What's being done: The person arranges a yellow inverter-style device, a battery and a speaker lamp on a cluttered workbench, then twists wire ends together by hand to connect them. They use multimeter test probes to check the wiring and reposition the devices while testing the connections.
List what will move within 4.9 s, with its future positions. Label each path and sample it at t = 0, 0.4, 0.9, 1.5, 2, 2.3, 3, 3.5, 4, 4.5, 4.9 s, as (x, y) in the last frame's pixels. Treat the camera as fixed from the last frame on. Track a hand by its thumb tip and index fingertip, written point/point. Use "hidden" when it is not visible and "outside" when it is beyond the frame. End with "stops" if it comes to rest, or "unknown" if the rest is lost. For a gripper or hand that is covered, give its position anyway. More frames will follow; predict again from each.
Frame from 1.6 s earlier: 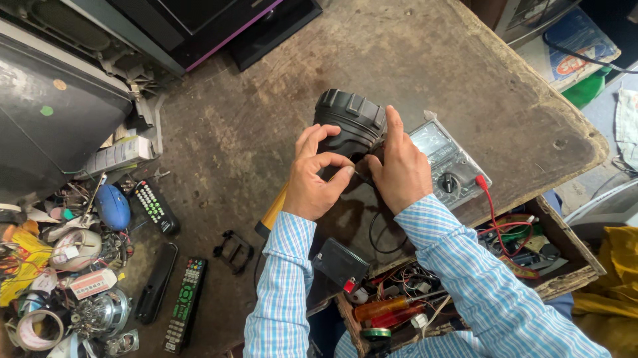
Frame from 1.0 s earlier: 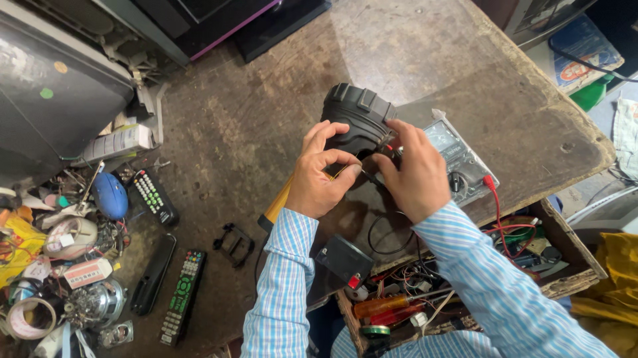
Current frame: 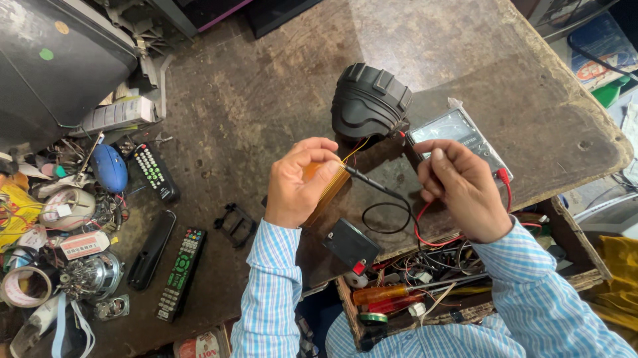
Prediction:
black multimeter probe with black lead: (366, 180) (366, 202) (369, 201) (385, 202) (387, 207) (383, 207) (382, 208) (380, 205) (379, 200) stops
multimeter probe with red lead: (415, 151) (392, 173) hidden hidden (403, 195) (393, 202) (391, 206) (388, 205) hidden hidden hidden
left hand: (333, 167)/(335, 165) (335, 183)/(338, 183) (340, 183)/(341, 183) (367, 186)/(366, 185) (366, 185)/(367, 184) (365, 188)/(364, 189) (365, 190)/(364, 190) (365, 186)/(367, 185) stops
right hand: (436, 152)/(417, 150) (368, 172)/(370, 166) (363, 169)/(362, 170) (381, 180)/(386, 163) (404, 175)/(387, 175) (384, 179)/(379, 169) (379, 179)/(375, 175) stops

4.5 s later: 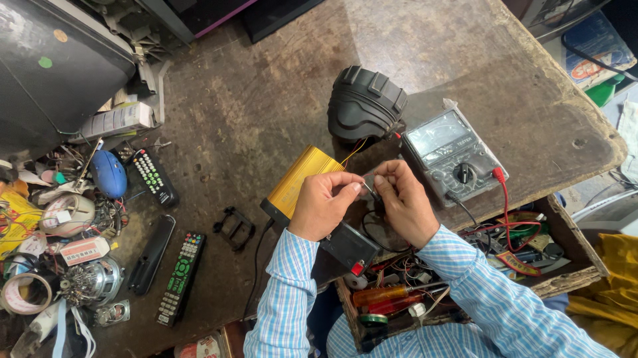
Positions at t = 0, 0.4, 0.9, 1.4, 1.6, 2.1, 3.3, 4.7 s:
multimeter probe with red lead: hidden hidden (384, 206) (385, 208) (386, 208) (386, 208) (385, 206) (387, 193)
right hand: (377, 179)/(376, 176) (375, 180)/(375, 177) (377, 179)/(375, 178) (378, 178)/(374, 177) (379, 178)/(375, 177) (380, 177)/(376, 176) (379, 177)/(376, 176) (406, 152)/(422, 93)

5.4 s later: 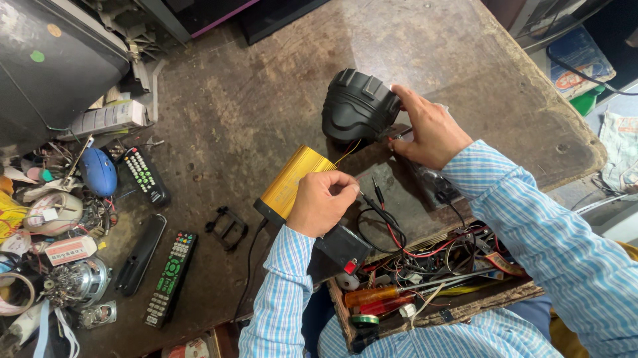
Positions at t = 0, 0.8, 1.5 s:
multimeter probe with red lead: (380, 195) (380, 195) (378, 178)
right hand: (395, 145)/(396, 86) (388, 141)/(393, 94) (378, 181)/(379, 158)

